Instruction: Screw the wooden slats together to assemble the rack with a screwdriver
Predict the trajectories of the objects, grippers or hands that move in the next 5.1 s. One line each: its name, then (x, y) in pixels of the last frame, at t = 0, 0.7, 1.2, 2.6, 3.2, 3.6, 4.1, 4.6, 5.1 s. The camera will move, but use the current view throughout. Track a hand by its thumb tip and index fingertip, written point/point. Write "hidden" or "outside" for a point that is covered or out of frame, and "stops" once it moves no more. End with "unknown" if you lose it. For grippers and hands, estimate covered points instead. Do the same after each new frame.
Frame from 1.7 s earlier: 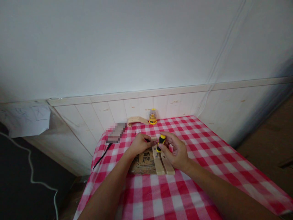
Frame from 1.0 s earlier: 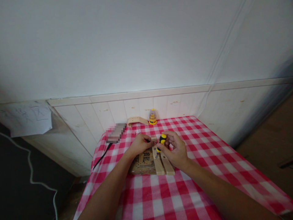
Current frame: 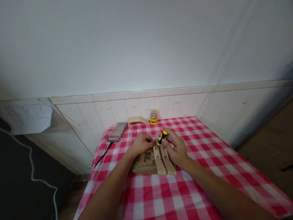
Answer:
right hand: (163, 139)/(162, 128) (160, 138)/(165, 130) (162, 140)/(160, 130) (162, 143)/(162, 132) (162, 142)/(164, 133) (161, 142)/(166, 135) (161, 140)/(168, 133) (162, 137)/(168, 130) (162, 141)/(160, 130)

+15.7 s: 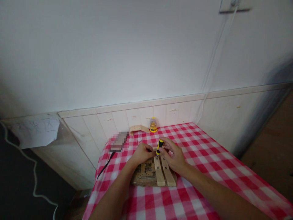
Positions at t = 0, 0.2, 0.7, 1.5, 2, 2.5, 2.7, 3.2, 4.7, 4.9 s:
right hand: (160, 148)/(159, 138) (159, 147)/(159, 138) (158, 148)/(160, 139) (161, 149)/(162, 140) (159, 149)/(162, 141) (161, 149)/(164, 141) (161, 150)/(164, 142) (160, 153)/(160, 143) stops

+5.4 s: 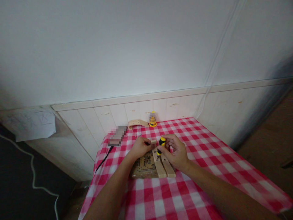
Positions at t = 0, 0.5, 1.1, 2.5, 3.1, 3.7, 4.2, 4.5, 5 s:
yellow and black screwdriver: (161, 146) (161, 146) (161, 148) (161, 147) (162, 140) stops
right hand: (159, 145)/(162, 137) (161, 146)/(163, 138) (159, 147)/(159, 138) (160, 147)/(162, 138) (161, 140)/(164, 131) (160, 141)/(161, 132) (162, 142)/(159, 131) (160, 142)/(160, 132) (159, 141)/(161, 133)

